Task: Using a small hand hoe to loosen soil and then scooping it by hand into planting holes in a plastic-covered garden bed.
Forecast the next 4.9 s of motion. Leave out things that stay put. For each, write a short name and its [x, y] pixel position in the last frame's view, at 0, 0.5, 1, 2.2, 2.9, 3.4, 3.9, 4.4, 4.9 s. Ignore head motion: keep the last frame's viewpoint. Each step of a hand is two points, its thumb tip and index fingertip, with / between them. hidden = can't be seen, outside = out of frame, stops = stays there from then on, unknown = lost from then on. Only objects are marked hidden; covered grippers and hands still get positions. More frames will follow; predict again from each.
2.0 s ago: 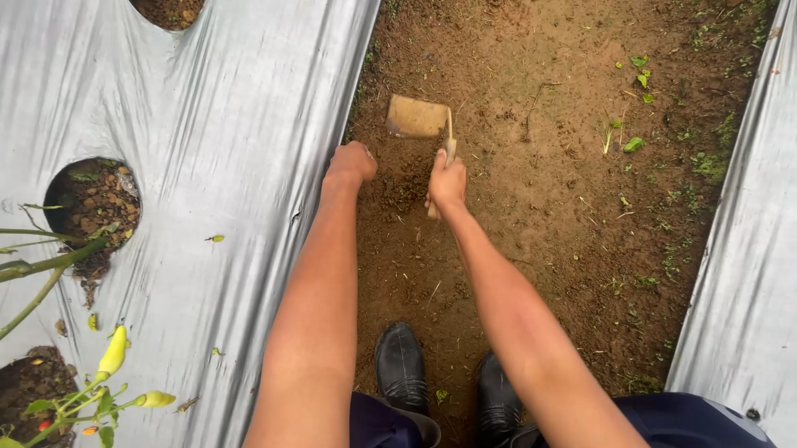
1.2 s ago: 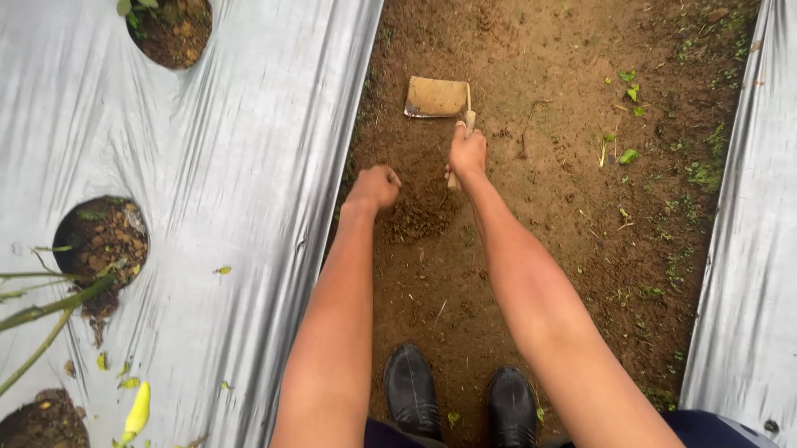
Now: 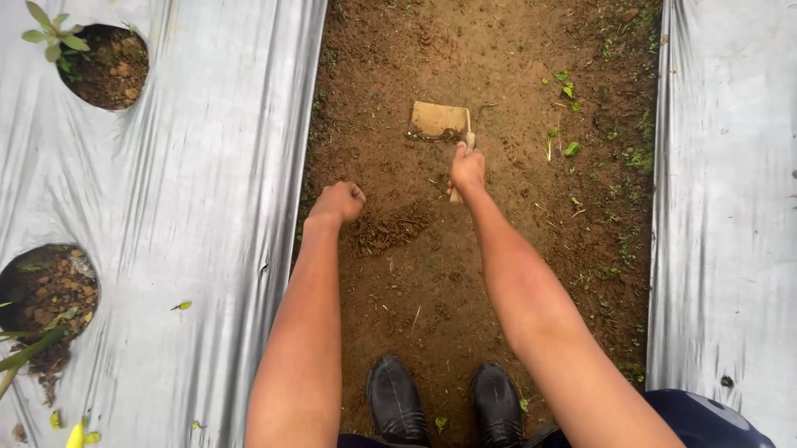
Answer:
small hand hoe with wooden handle: [447, 123] [432, 209] [437, 162] [385, 225] [365, 196] [372, 213] [349, 257] [332, 187] [346, 249]
left hand: [360, 199]/[361, 205] [377, 195]/[379, 198] [369, 198]/[373, 207] [335, 188]/[335, 186] [327, 202]/[320, 201] [321, 199]/[309, 189] [306, 204]/[310, 210] [264, 197]/[271, 191] [269, 193]/[275, 188]
right hand: [456, 143]/[456, 162] [447, 251]/[448, 263] [452, 189]/[450, 204] [416, 260]/[419, 275] [390, 236]/[393, 250] [407, 244]/[411, 260] [392, 288]/[403, 294] [357, 218]/[356, 235] [389, 275]/[394, 288]

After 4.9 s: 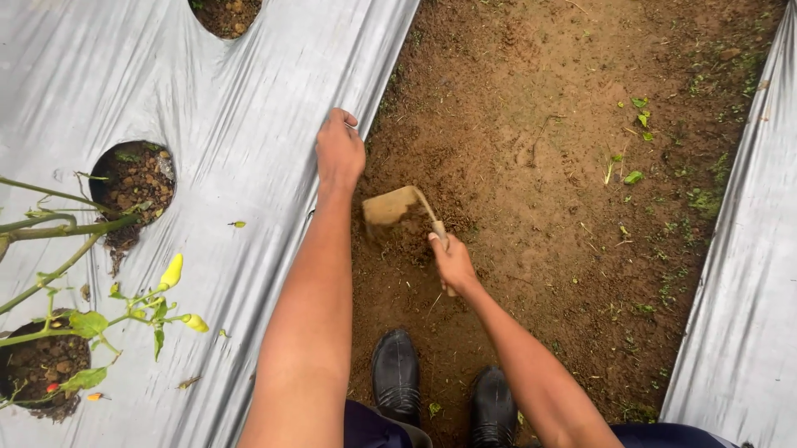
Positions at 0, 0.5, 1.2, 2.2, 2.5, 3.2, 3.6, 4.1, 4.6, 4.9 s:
small hand hoe with wooden handle: [398, 205] [379, 195] [402, 120] [519, 158] stops
handful of brown soil: hidden hidden hidden [435, 217] [418, 221] [394, 224] [240, 166] [126, 157] [133, 172] [138, 175]
left hand: [348, 132]/[355, 129] [351, 135]/[356, 131] [356, 131]/[363, 125] [406, 235]/[402, 215] [401, 233]/[393, 209] [381, 218]/[372, 194] [229, 176]/[216, 149] [76, 168]/[39, 138] [153, 193]/[116, 172] [190, 173]/[151, 150]
right hand: [433, 237]/[435, 252] [407, 231]/[408, 247] [412, 152]/[408, 167] [518, 198]/[540, 194] [436, 196]/[442, 181] [396, 211]/[389, 201] [215, 137]/[210, 129] [90, 138]/[59, 132] [166, 129]/[138, 107] [409, 146]/[409, 132]

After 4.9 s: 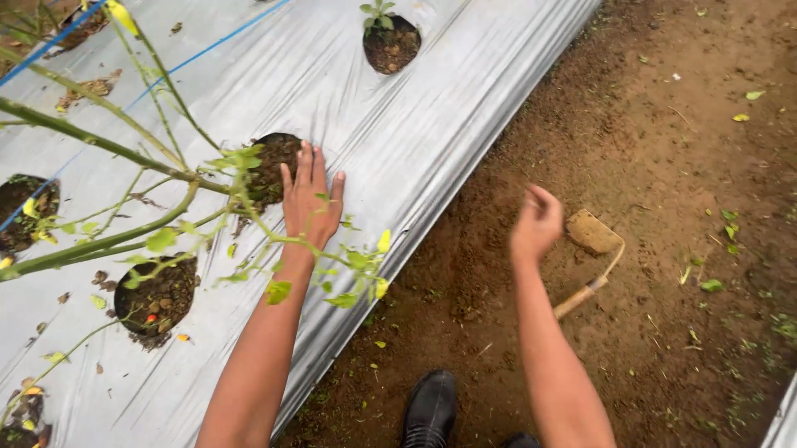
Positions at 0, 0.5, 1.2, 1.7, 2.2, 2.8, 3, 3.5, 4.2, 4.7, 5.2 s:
small hand hoe with wooden handle: [598, 239] [600, 234] [533, 235] [533, 197] [500, 253] [450, 264] [477, 277] [508, 234] [605, 255] [608, 239] [502, 269]
left hand: [341, 174]/[318, 147] [510, 191]/[504, 183] [507, 207]/[502, 206] [504, 169]/[517, 160] [512, 176]/[526, 171] [504, 177]/[521, 171] [508, 181]/[522, 175] [521, 176]/[534, 163] [528, 183]/[539, 173] [529, 204]/[533, 193] [546, 206]/[552, 197]
right hand: [526, 199]/[530, 187] [585, 277]/[592, 289] [546, 282]/[547, 291] [549, 233]/[543, 244] [556, 301]/[559, 301] [502, 309]/[508, 302] [543, 316]/[547, 304] [578, 275]/[578, 269] [651, 309]/[653, 312] [631, 280]/[622, 292] [574, 300]/[574, 307]

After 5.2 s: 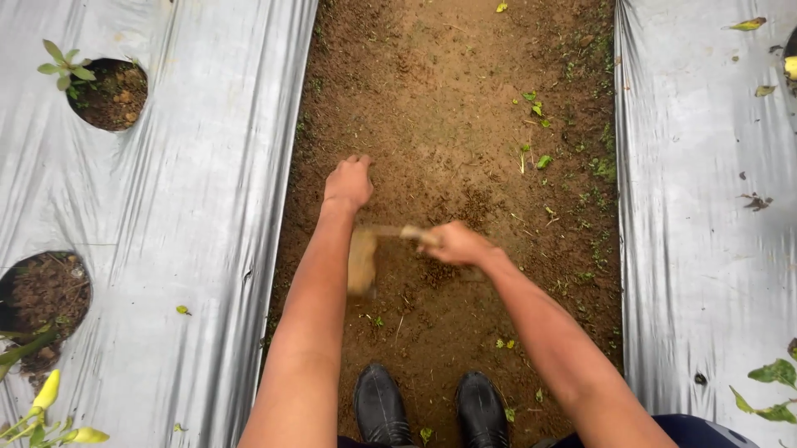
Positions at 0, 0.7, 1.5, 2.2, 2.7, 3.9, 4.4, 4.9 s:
small hand hoe with wooden handle: [369, 251] [470, 187] [496, 189] [546, 129] [546, 151] [557, 152] [584, 166] [584, 150]
left hand: [364, 177]/[368, 166] [354, 178]/[357, 167] [385, 181]/[386, 169] [385, 182]/[384, 174] [398, 182]/[399, 170] stops
right hand: [423, 252]/[429, 257] [514, 219]/[521, 220] [509, 230]/[507, 247] [558, 158]/[554, 176] [552, 197]/[542, 214] [569, 197]/[565, 214] [578, 203]/[583, 219] [576, 192]/[580, 208]

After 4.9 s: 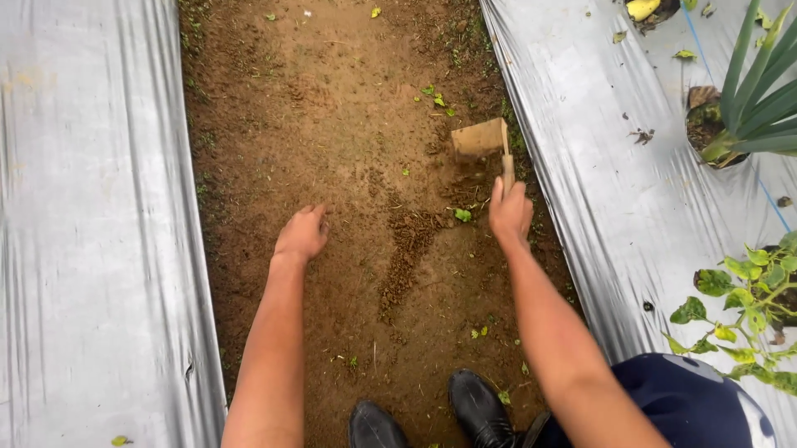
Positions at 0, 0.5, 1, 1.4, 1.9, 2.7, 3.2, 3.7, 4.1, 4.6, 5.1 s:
small hand hoe with wooden handle: [487, 141] [498, 204] [481, 164] [463, 187] [472, 203] [463, 236] [422, 178] [420, 228] [399, 167] [406, 233] [363, 193]
left hand: [326, 227]/[326, 212] [323, 230]/[322, 216] [318, 232]/[319, 219] [323, 230]/[323, 217] [323, 233]/[323, 220] [325, 231]/[324, 222] [317, 234]/[317, 221] [318, 235]/[319, 222] [317, 239]/[316, 228] stops
right hand: [493, 182]/[502, 195] [492, 251]/[494, 266] [484, 203]/[478, 214] [475, 231]/[473, 246] [483, 255]/[477, 270] [461, 293]/[456, 309] [438, 210]/[440, 226] [444, 277]/[450, 295] [418, 192]/[419, 212] [437, 282]/[446, 297] [379, 236]/[377, 245]

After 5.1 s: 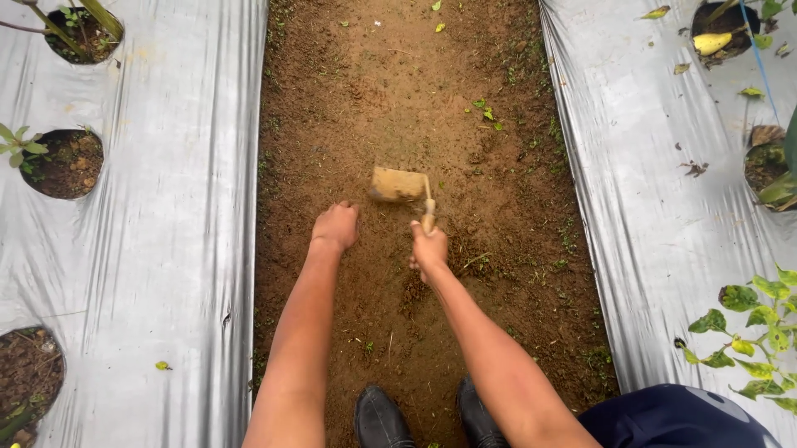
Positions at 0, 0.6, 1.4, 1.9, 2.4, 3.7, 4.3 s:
small hand hoe with wooden handle: [405, 188] [376, 213] stops
handful of brown soil: [453, 261] [453, 261] [442, 272] [541, 206] [724, 156] [781, 170] [781, 170]
left hand: [355, 224]/[355, 215] [441, 288]/[438, 285] [429, 265]/[421, 252] [546, 201]/[556, 185] [690, 131]/[724, 106] [650, 231]/[657, 216] [637, 233]/[645, 218]
right hand: [414, 224]/[411, 233] [496, 235]/[499, 229] [462, 239]/[450, 225] [594, 189]/[581, 170] [738, 166]/[733, 146] [684, 150]/[696, 139] [734, 177]/[755, 168]

